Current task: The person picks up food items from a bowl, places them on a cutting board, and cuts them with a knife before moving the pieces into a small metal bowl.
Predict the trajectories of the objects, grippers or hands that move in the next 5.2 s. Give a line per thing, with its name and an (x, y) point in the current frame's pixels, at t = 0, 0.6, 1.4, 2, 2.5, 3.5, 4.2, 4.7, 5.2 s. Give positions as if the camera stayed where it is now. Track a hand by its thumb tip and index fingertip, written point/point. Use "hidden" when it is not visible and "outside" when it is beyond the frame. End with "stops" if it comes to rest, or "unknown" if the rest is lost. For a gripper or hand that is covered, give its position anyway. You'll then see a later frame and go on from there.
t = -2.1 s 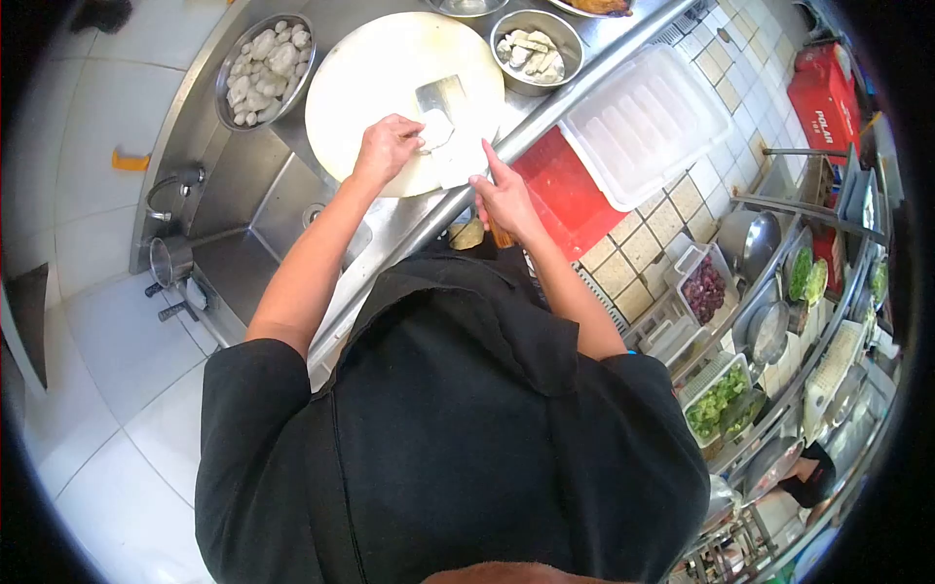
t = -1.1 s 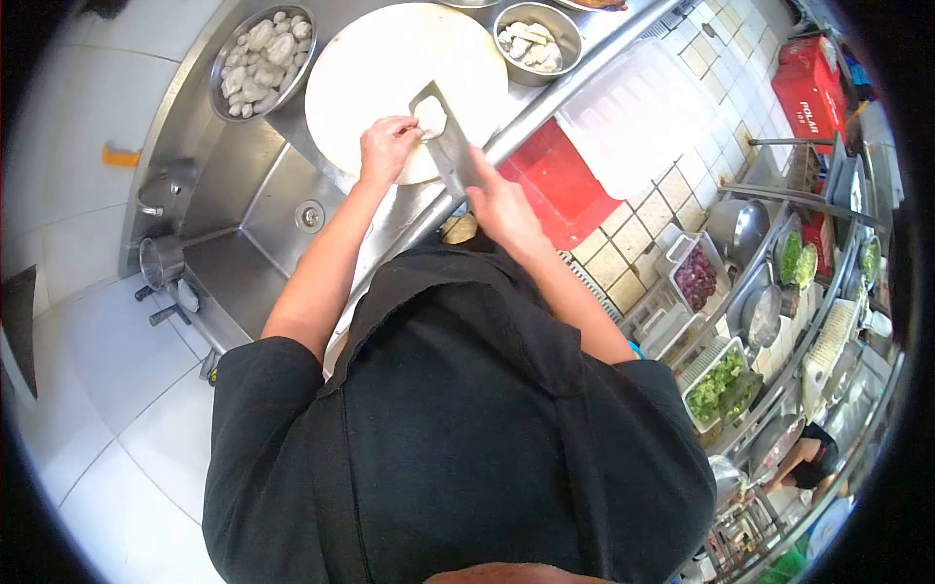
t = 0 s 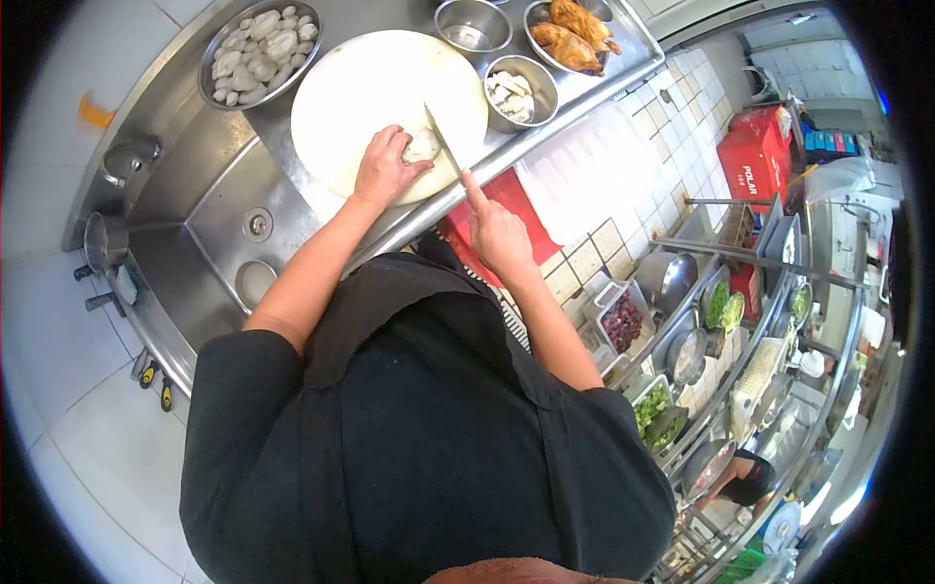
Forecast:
steel cleaver with wooden handle: (449, 155) (445, 159) (433, 159) (422, 159) (442, 151) (489, 171) (551, 181) (483, 191) (462, 187)
left hand: (425, 162)/(411, 142) (421, 160)/(420, 140) (413, 164)/(411, 145) (405, 165)/(402, 151) (410, 165)/(403, 154) (431, 145)/(417, 125) (547, 99)/(539, 77) (296, 44)/(277, 40) (294, 41)/(277, 37)
right hand: (477, 218)/(472, 172) (483, 224)/(472, 177) (478, 224)/(459, 176) (474, 217)/(452, 170) (474, 191)/(463, 149) (506, 198)/(504, 203) (556, 217)/(553, 214) (495, 233)/(493, 228) (468, 226)/(471, 223)

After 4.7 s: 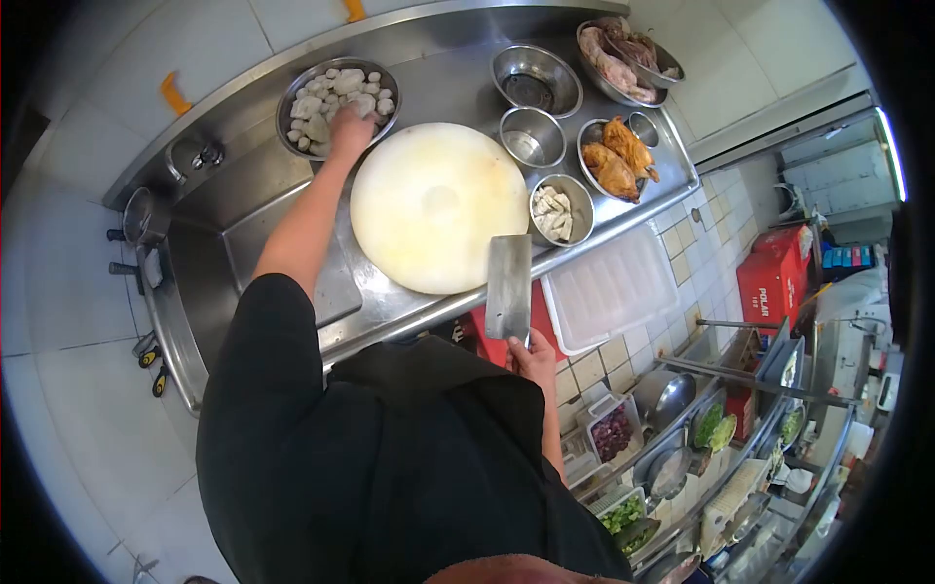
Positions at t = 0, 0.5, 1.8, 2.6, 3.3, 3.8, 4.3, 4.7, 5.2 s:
steel cleaver with wooden handle: (508, 299) (490, 290) (486, 252) (475, 254) (454, 279) (492, 270) (484, 267) (475, 267) (470, 256)
whitish food piece: (361, 104) (366, 103) (454, 249) (455, 245) (448, 242) (441, 253) (456, 241) (451, 244) (448, 244)
left hand: (373, 113)/(357, 103) (372, 109)/(358, 98) (444, 253)/(448, 237) (439, 253)/(444, 239) (438, 255)/(440, 240) (451, 261)/(447, 241) (447, 257)/(453, 240) (448, 255)/(454, 238) (440, 255)/(445, 239)
right hand: (511, 339)/(509, 334) (487, 327)/(491, 324) (481, 280)/(506, 256) (470, 285)/(495, 258) (458, 326)/(477, 283) (493, 316)/(516, 278) (492, 314)/(502, 312) (489, 316)/(499, 318) (482, 305)/(491, 305)

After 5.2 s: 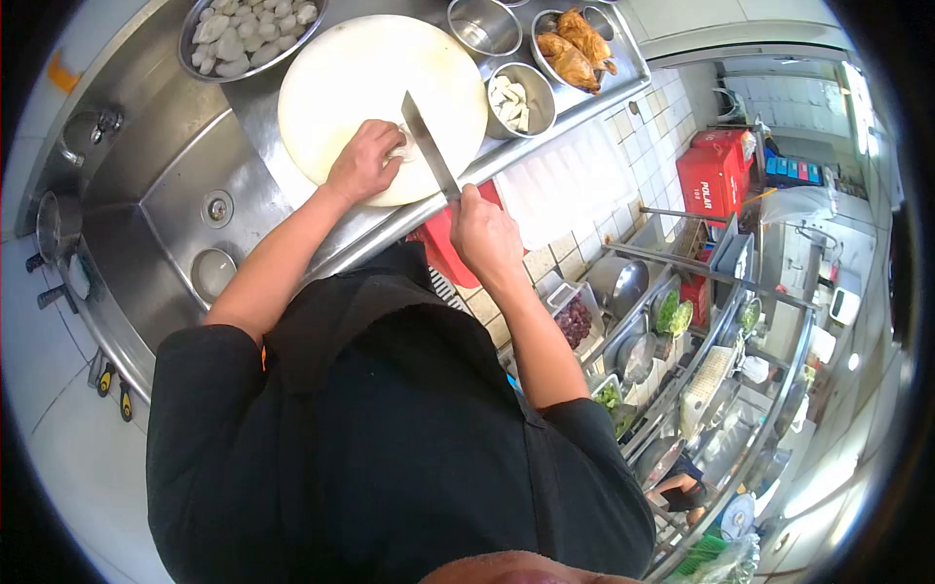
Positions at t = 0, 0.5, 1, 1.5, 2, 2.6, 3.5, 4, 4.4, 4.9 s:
steel cleaver with wooden handle: (435, 156) (426, 154) (412, 166) (449, 148) (449, 194) (532, 190) (455, 179) (458, 184) (450, 166) (441, 169)
whitish food piece: hidden hidden hidden hidden hidden hidden (325, 56) (405, 151) stops
left hand: (395, 160)/(400, 141) (394, 158)/(398, 142) (390, 161)/(391, 148) (393, 156)/(389, 140) (435, 138)/(425, 111) (481, 61)/(473, 37) (329, 70)/(326, 42) (399, 160)/(404, 136) (396, 154)/(400, 138) (398, 149)/(400, 139)
right hand: (458, 210)/(468, 209) (446, 195)/(459, 197) (434, 216)/(443, 214) (473, 196)/(489, 195) (452, 217)/(450, 225) (527, 217)/(522, 221) (458, 209)/(459, 216) (464, 208)/(461, 219) (449, 186)/(446, 195) (436, 192)/(432, 195)

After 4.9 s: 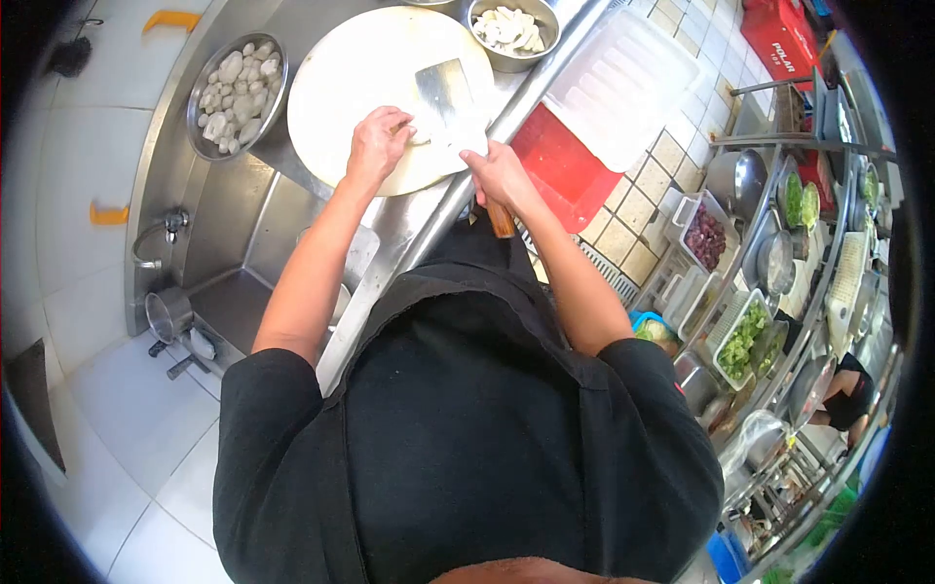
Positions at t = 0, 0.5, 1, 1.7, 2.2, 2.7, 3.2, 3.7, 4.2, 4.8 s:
steel cleaver with wooden handle: (459, 128) (448, 126) (450, 148) (422, 151) (487, 115) (462, 139) (460, 137) (446, 146) (436, 135) (428, 137)
whitish food piece: (421, 130) (424, 126) (419, 121) (392, 120) (420, 124) (418, 134) (418, 134) (416, 138) (413, 140) (408, 141)
left hand: (410, 130)/(409, 120) (409, 129)/(408, 119) (403, 131)/(403, 121) (398, 136)/(385, 129) (434, 134)/(412, 118) (419, 156)/(407, 128) (421, 155)/(412, 134) (420, 151)/(414, 129) (411, 154)/(404, 138) (411, 154)/(402, 139)
right hand: (462, 153)/(466, 157) (454, 150)/(460, 158) (457, 172)/(468, 181) (442, 184)/(460, 184) (507, 144)/(524, 150) (490, 175)/(506, 168) (490, 175)/(507, 170) (487, 186)/(504, 184) (476, 170)/(490, 171) (466, 165)/(479, 164)

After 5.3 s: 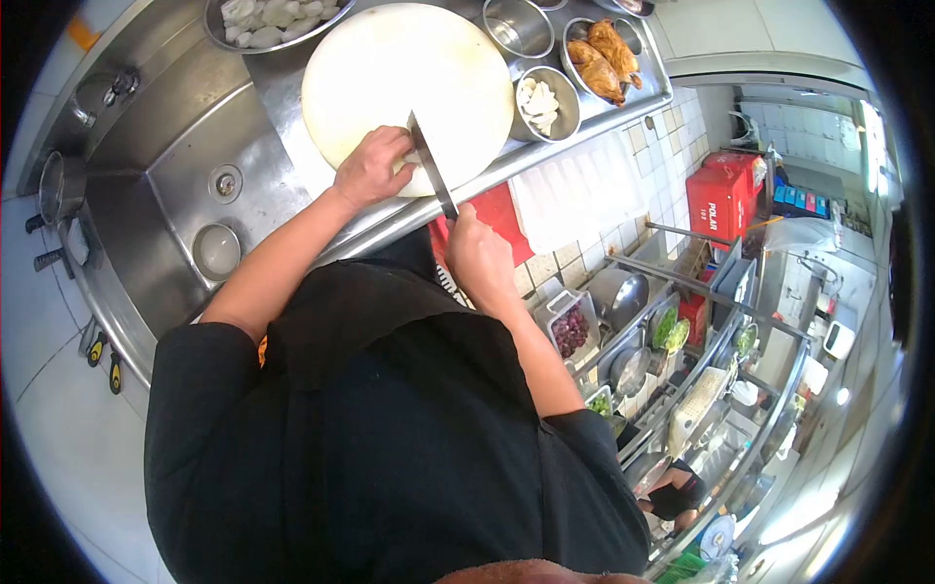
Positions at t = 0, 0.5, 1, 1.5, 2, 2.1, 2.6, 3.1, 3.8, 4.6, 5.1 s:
steel cleaver with wooden handle: (435, 174) (482, 171) (466, 202) (554, 206) (485, 184) (481, 181) (481, 181) (482, 167) (465, 167) (445, 179) (443, 179)
whitish food piece: (411, 156) (417, 151) (462, 142) hidden hidden hidden hidden hidden hidden hidden hidden
whitish food piece: hidden hidden (237, 7) (237, 7) (237, 7) (237, 7) (243, 10) (419, 128) (426, 141) stops
left hand: (408, 163)/(411, 145) (409, 161)/(408, 146) (466, 152)/(470, 124) (525, 117)/(516, 79) (223, 99)/(210, 98) (215, 63)/(204, 54) (232, 25)/(247, 0) (419, 144)/(416, 106) (415, 148)/(414, 129) (402, 144)/(409, 127) (406, 143)/(410, 128)
right hand: (453, 221)/(463, 225) (488, 206)/(490, 209) (466, 225)/(464, 232) (547, 226)/(541, 230) (488, 213)/(488, 215) (484, 211)/(484, 213) (482, 209)/(485, 216) (488, 195)/(489, 201) (465, 187)/(457, 197) (451, 204)/(440, 214) (444, 202)/(435, 213)

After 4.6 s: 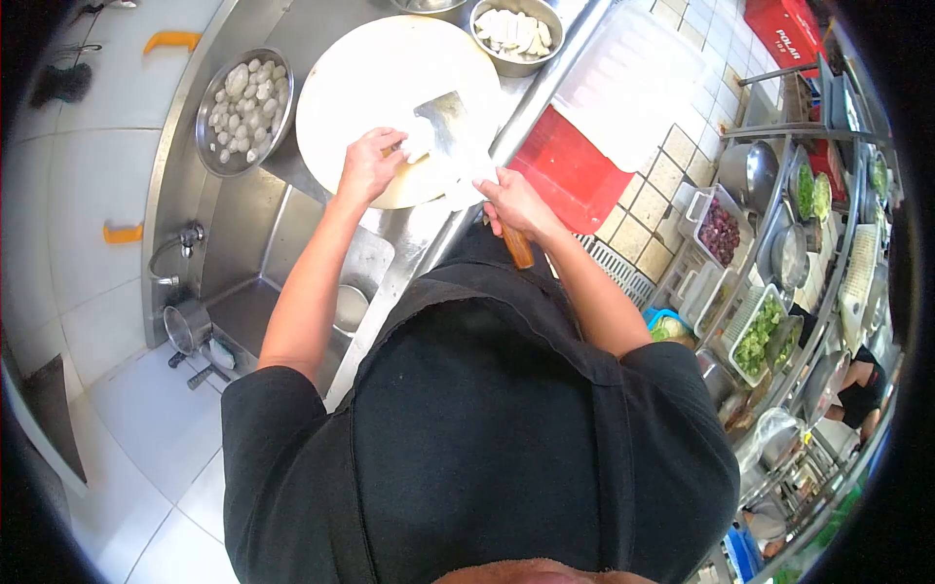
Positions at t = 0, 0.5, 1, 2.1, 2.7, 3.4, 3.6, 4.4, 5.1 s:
steel cleaver with wooden handle: (459, 161) (456, 162) (443, 146) (419, 169) (449, 142) (437, 152) (438, 150) (432, 154) (428, 161)
whitish food piece: (416, 139) (419, 137) (416, 135) (387, 142) (414, 145) (412, 147) (412, 149) (405, 153) (398, 157)
left hand: (405, 155)/(403, 137) (408, 152)/(404, 138) (406, 151)/(401, 136) (401, 160)/(380, 150) (424, 163)/(406, 137) (415, 156)/(412, 139) (417, 157)/(412, 139) (409, 160)/(403, 144) (402, 165)/(395, 152)
right hand: (475, 181)/(477, 193) (467, 183)/(471, 196) (450, 166)/(461, 177) (445, 200)/(459, 197) (476, 183)/(490, 173) (482, 189)/(486, 186) (487, 189)/(490, 185) (477, 188)/(480, 184) (475, 192)/(482, 186)

